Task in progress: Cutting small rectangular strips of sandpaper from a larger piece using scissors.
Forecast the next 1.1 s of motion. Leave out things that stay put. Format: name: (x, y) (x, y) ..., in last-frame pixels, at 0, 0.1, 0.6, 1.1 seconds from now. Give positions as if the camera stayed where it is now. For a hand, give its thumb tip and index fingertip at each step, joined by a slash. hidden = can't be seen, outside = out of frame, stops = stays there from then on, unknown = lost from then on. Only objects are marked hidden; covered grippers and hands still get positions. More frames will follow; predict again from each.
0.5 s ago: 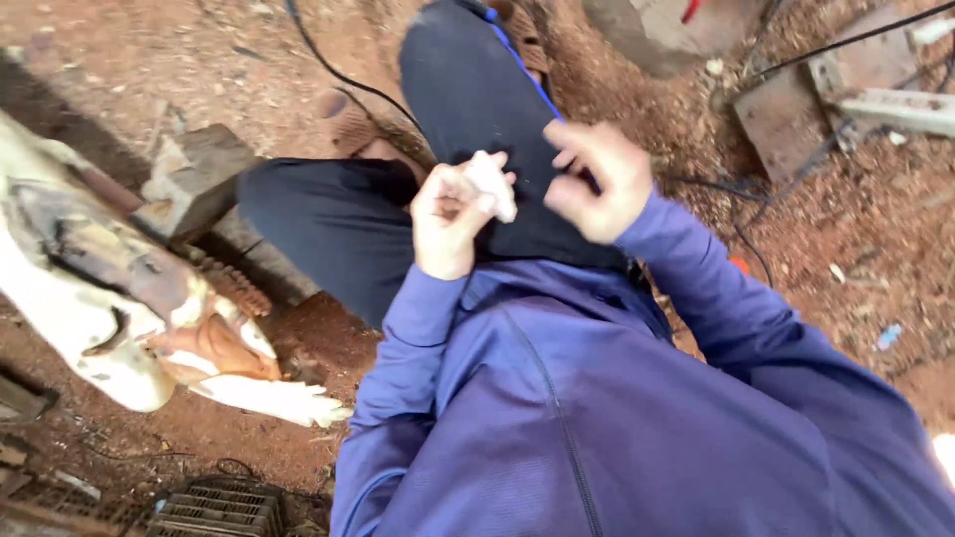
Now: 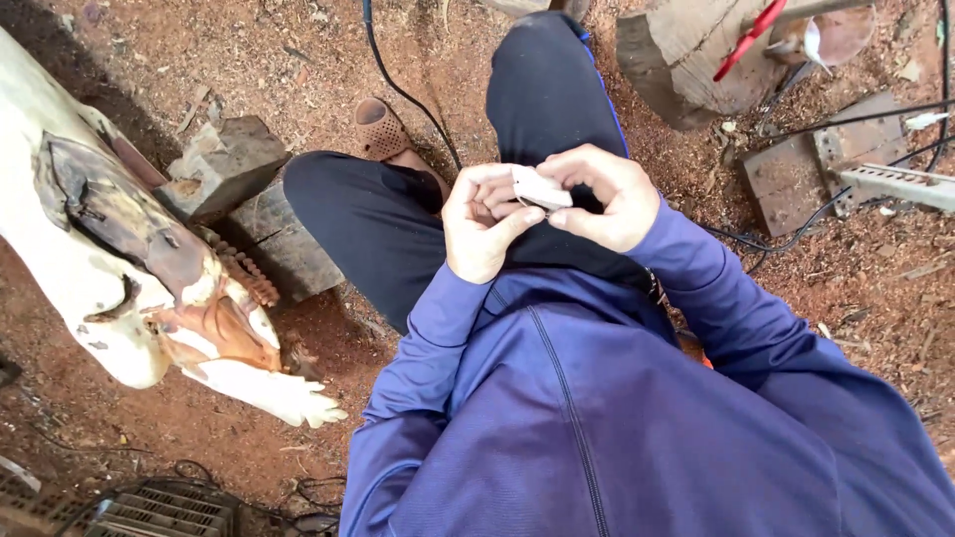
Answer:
small white sandpaper strips: (540, 188) (548, 179) (548, 59) outside
left hand: (542, 212)/(511, 169) (546, 215)/(518, 172) (530, 119)/(504, 80) outside
right hand: (549, 214)/(541, 166) (563, 192)/(557, 151) (592, 85)/outside outside

